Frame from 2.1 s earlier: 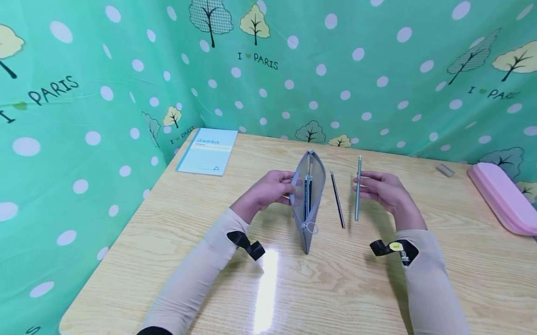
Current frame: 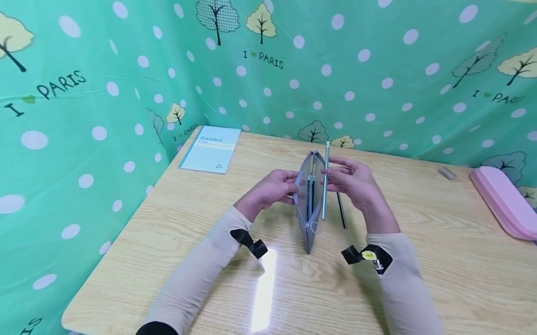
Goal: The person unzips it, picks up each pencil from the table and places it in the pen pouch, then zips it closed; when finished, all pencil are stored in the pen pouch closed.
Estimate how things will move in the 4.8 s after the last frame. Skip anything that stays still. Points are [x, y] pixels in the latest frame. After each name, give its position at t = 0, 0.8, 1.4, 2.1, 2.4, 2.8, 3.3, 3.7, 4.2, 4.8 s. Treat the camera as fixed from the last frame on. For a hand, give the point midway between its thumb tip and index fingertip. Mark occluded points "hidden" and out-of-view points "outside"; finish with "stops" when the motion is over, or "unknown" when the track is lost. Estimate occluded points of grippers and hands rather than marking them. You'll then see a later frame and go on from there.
light blue pencil: [326, 181] [318, 179] [315, 182] [314, 183] [315, 183] hidden hidden hidden hidden hidden
right hand: [326, 164] [319, 163] [317, 164] [316, 166] [315, 167] [322, 165] [346, 160] [350, 170] [350, 179] [347, 185]

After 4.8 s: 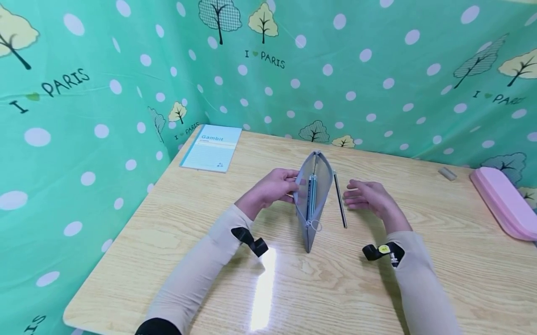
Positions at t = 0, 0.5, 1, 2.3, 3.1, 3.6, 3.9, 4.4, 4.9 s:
dark blue pencil: [340, 200] [340, 200] [339, 200] [351, 198] [349, 193] [346, 188] [343, 186] [336, 181] [321, 177]
right hand: [347, 184] [344, 184] [338, 188] [346, 192] [351, 181] [349, 174] [348, 171] [339, 166] [325, 162]

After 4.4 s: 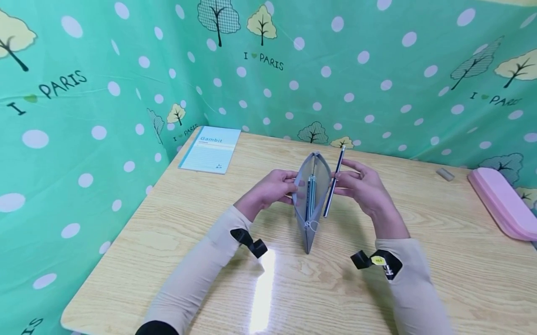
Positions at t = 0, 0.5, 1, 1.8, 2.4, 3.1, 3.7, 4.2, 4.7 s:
dark blue pencil: [334, 181] [321, 178] [321, 178] [318, 180] [318, 180] [318, 181] hidden hidden hidden
right hand: [338, 167] [324, 163] [324, 163] [319, 165] [320, 166] [317, 169] [323, 168] [310, 215] [313, 223]

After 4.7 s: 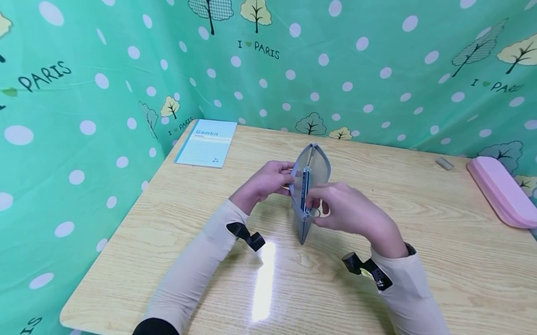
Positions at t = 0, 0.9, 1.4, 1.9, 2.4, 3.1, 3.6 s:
gray mesh zipper pen pouch: [308, 189] [320, 172] [320, 165] [327, 177] [326, 185] [320, 184] [315, 184]
left hand: [295, 172] [301, 166] [314, 178] [310, 176] [301, 172] [285, 166] [274, 164]
right hand: [311, 217] [315, 180] [307, 172] [313, 166] [332, 159] [353, 162] [368, 166]

